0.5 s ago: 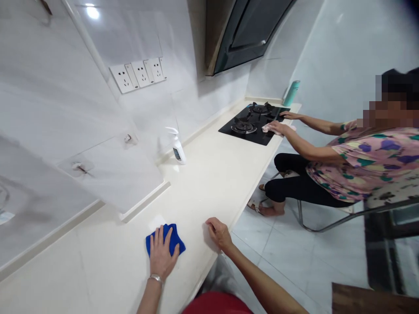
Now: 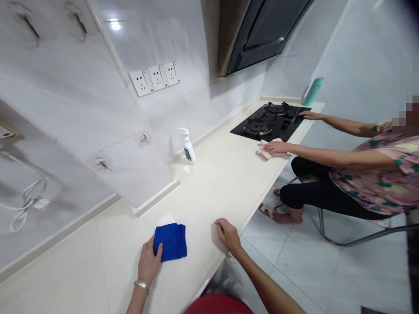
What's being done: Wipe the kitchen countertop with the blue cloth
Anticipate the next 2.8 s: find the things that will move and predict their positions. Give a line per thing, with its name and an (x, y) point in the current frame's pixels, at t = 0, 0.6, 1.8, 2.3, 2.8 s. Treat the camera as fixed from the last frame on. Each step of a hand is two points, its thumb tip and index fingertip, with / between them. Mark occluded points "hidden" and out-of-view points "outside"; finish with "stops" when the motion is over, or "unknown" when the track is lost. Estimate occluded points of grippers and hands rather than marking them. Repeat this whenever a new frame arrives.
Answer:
blue cloth: (170, 242) (165, 244) (121, 234) (121, 212) (122, 243)
left hand: (160, 243)/(152, 236) (179, 243)/(171, 229) (131, 228)/(128, 219) (130, 206)/(128, 199) (136, 236)/(132, 225)

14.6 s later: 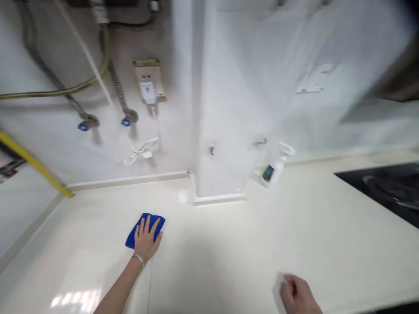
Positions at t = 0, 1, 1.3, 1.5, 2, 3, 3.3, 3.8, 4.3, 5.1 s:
blue cloth: (145, 231) (192, 250) (146, 236) (165, 235) (226, 213) (255, 250) (224, 267) (109, 300) outside (208, 261)
left hand: (159, 232)/(158, 219) (199, 261)/(206, 248) (159, 233)/(153, 222) (180, 236)/(176, 222) (235, 223)/(240, 215) (264, 272)/(279, 263) (229, 285)/(244, 277) (124, 306)/(122, 281) (106, 299)/(92, 290) (223, 278)/(226, 257)

